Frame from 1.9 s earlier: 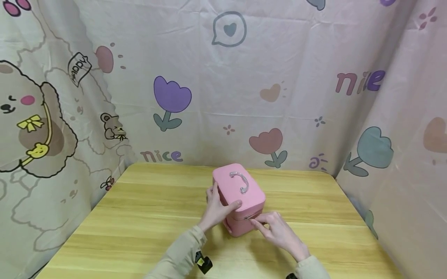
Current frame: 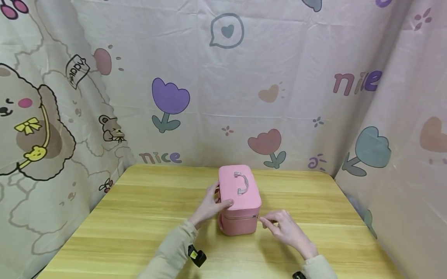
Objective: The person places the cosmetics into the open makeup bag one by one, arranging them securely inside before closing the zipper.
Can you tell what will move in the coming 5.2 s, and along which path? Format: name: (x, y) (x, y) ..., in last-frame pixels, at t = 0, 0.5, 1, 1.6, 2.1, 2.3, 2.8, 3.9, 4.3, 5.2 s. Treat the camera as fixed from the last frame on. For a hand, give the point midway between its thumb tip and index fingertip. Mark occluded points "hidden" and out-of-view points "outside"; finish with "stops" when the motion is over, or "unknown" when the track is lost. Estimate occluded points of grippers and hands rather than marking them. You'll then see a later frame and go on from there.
right hand: (259, 227) (259, 227) (249, 229) (240, 231) (239, 231) (241, 230) (244, 227) (253, 222) (253, 227) (256, 196)

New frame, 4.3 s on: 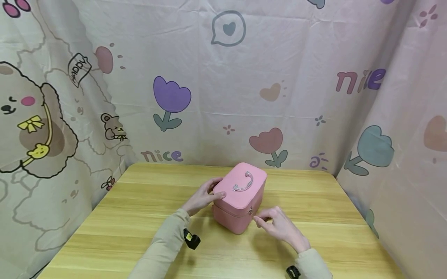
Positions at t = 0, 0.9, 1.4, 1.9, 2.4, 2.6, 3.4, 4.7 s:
right hand: (254, 226) (257, 195) (251, 196) (249, 194) (249, 193) stops

